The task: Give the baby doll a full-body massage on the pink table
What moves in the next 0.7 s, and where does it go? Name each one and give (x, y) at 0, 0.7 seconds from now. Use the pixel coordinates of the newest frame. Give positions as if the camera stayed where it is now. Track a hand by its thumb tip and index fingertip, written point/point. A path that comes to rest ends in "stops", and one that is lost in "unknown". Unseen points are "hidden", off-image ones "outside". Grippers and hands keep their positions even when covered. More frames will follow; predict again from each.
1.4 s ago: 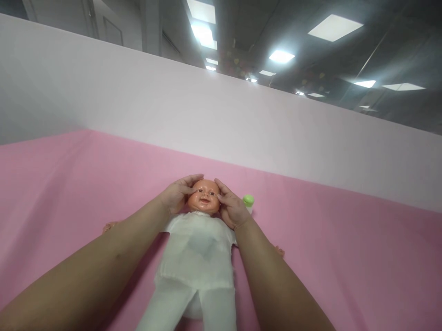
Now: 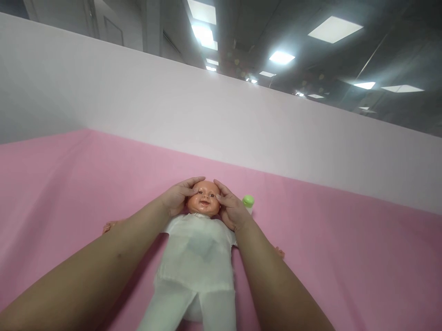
left hand: (201, 192)/(205, 179) (211, 194)/(209, 183)

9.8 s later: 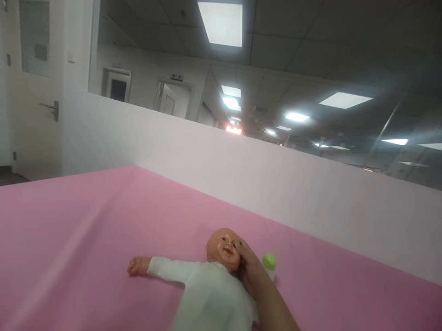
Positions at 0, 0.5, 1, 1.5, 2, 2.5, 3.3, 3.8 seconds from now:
baby doll in white outfit: (214, 305) (214, 310) (213, 314) (211, 301) stops

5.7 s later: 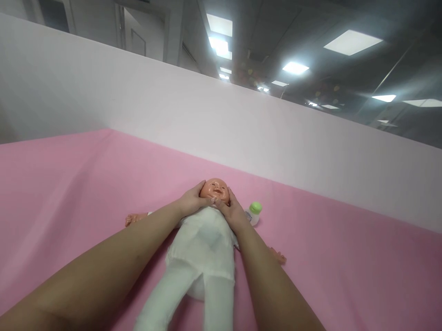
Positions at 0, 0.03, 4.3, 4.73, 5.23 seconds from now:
left hand: (218, 200)/(216, 184) (218, 200)/(216, 185) (216, 193)/(216, 187) (217, 200)/(216, 188) (213, 188)/(215, 186)
right hand: (216, 200)/(228, 186) (216, 200)/(228, 186) (221, 197)/(223, 187) (216, 202)/(222, 187) (226, 193)/(221, 187)

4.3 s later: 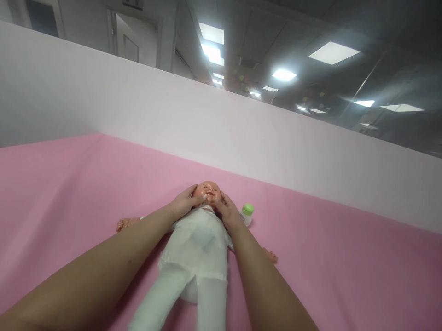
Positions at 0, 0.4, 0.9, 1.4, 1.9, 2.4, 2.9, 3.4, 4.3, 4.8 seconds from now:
left hand: (209, 196)/(209, 190) (210, 203)/(210, 191) (206, 191)/(208, 189) (210, 199)/(201, 185) (208, 194)/(203, 180) unknown
right hand: (214, 200)/(216, 190) (209, 205)/(215, 190) (219, 196)/(214, 190) (221, 195)/(216, 193) (239, 194)/(237, 187) (253, 222)/(249, 198) (247, 216)/(242, 202) (250, 216)/(246, 202) (182, 244)/(198, 198) (193, 233)/(209, 192)

